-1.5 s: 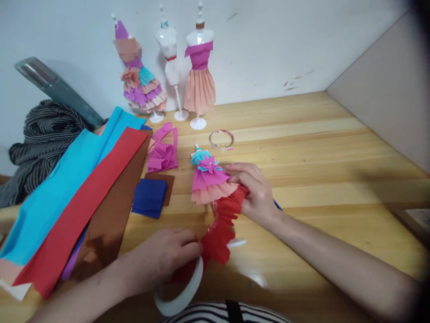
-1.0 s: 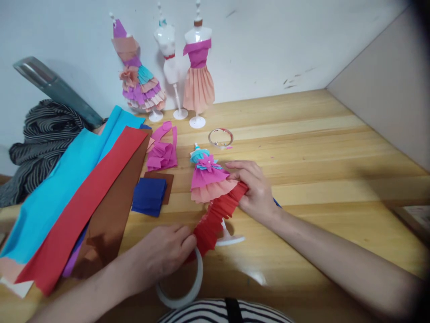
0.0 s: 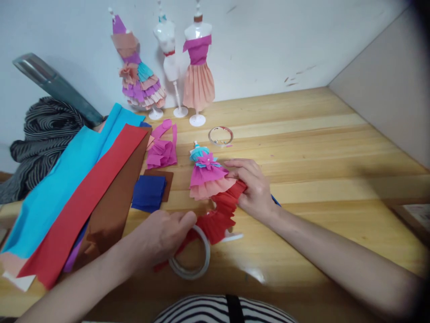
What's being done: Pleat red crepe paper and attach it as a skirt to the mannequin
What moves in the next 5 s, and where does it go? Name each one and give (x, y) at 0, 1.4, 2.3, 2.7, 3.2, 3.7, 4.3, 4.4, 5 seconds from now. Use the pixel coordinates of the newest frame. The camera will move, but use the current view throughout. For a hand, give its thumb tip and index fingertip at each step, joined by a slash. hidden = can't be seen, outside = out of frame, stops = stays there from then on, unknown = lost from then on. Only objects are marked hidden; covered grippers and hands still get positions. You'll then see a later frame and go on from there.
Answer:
pleated red crepe paper strip: (214, 225) (211, 220) (214, 218) (215, 217) (217, 212) (210, 208) (210, 201) stops
white tape roll: (189, 251) (189, 247) (189, 247) (189, 247) (189, 247) (186, 245) (185, 240) (186, 239) (187, 235)
left hand: (181, 225)/(184, 234) (186, 194)/(183, 200) (202, 198)/(198, 202) (199, 206)/(204, 208) (205, 211)/(206, 216) (194, 200)/(197, 204) (188, 196)/(202, 189) (190, 195)/(204, 186) (192, 194)/(196, 199)

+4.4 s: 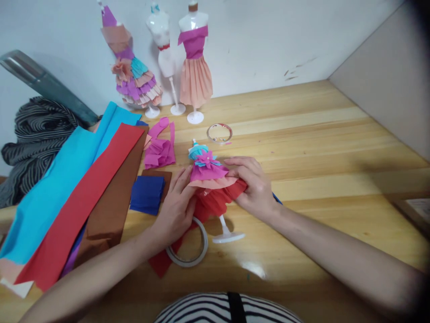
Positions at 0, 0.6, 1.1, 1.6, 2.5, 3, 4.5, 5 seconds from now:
left hand: (190, 195)/(203, 185) (191, 194)/(196, 199) (196, 197)/(203, 202) (201, 202)/(209, 204) (199, 199)/(206, 202) stops
right hand: (229, 178)/(227, 181) (228, 177)/(228, 179) (229, 177)/(228, 180) (230, 177)/(229, 179) (232, 181)/(230, 178) (226, 180)/(226, 181) (226, 186)/(218, 182) unknown

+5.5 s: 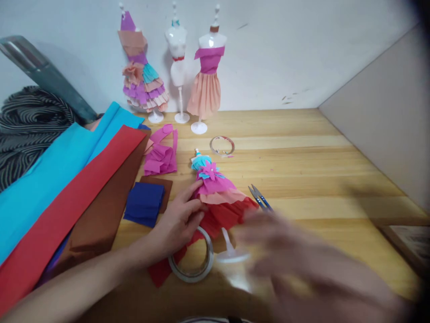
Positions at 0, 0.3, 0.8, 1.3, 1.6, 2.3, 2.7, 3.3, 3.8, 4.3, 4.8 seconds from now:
pleated red crepe paper strip: (215, 217) (210, 223) (211, 225) (214, 227) (215, 227) (213, 231) (214, 230) (213, 224) (213, 229) (211, 222) (207, 221)
left hand: (200, 212)/(207, 217) (201, 212)/(210, 219) (202, 215)/(210, 218) (201, 223)/(212, 221) (201, 228)/(212, 225) (203, 207)/(217, 209) (209, 206)/(214, 211) (201, 204)/(203, 211) (195, 203)/(198, 210) (195, 204)/(195, 211) (193, 206)/(194, 211)

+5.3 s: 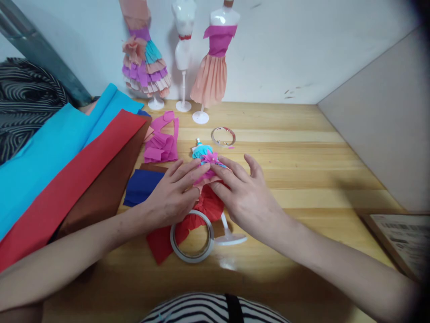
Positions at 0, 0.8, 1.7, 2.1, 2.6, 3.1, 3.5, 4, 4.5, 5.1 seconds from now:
pleated red crepe paper strip: (209, 205) (220, 204) (211, 205) (216, 202) (215, 205) (214, 202) (214, 202) (213, 202) (216, 203) (212, 206)
left hand: (196, 194)/(196, 196) (226, 222)/(215, 220) (191, 183)/(195, 188) (205, 195)/(205, 180) (204, 182)/(215, 161) (204, 181)/(215, 168) (204, 184)/(214, 174) (203, 185)/(212, 176) (200, 192)/(205, 182) (192, 195)/(199, 200)
right hand: (220, 185)/(212, 184) (222, 187)/(207, 179) (223, 186)/(211, 185) (223, 187)/(211, 181) (223, 186)/(213, 184) (227, 183)/(211, 179) (229, 181)/(211, 177) (225, 182)/(212, 179) stops

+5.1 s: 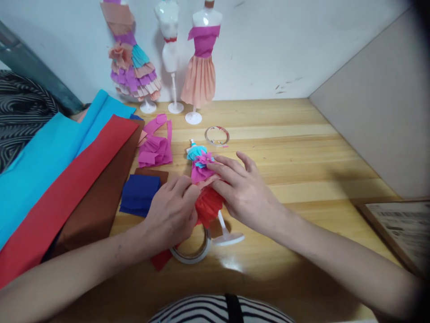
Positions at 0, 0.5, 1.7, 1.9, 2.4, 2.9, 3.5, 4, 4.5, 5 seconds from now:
pleated red crepe paper strip: (208, 207) (209, 206) (211, 198) (206, 203) (207, 202) (211, 195) (211, 191) (213, 193) (215, 196) (217, 192)
left hand: (187, 198)/(195, 202) (192, 194)/(195, 201) (211, 221)/(218, 216) (213, 235)/(218, 228) (218, 239)/(220, 229) (218, 222)/(215, 212) (209, 207)/(206, 207) (206, 208)/(202, 208) (206, 210)/(202, 211) (206, 211)/(202, 212)
right hand: (220, 184)/(212, 185) (221, 184)/(212, 186) (221, 186)/(210, 182) (224, 184)/(213, 182) (225, 183)/(213, 183) (222, 186)/(213, 185) (229, 187)/(210, 185) (234, 189)/(211, 188) (232, 189)/(208, 189) (244, 189)/(220, 184)

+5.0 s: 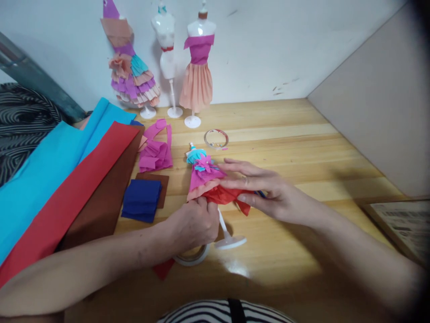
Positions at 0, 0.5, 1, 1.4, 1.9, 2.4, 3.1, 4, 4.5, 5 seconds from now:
pleated red crepe paper strip: (217, 196) (216, 193) (210, 194) (208, 199) (207, 194) (202, 199) (207, 195) (207, 197) (207, 200) (208, 203)
left hand: (207, 215)/(204, 216) (208, 219)/(206, 219) (199, 217)/(197, 219) (200, 225)/(196, 228) (212, 223)/(211, 217) (199, 206)/(191, 201) (204, 210)/(202, 216) (207, 207)/(199, 205) (196, 187)/(193, 199) (196, 186)/(193, 199)
right hand: (243, 192)/(220, 188) (240, 225)/(224, 203) (230, 225)/(217, 199) (224, 198)/(220, 195) (214, 192)/(216, 197) (212, 204)/(215, 203) (213, 197)/(222, 201) (222, 207)/(221, 202) (211, 197)/(216, 212) (209, 192)/(222, 214)

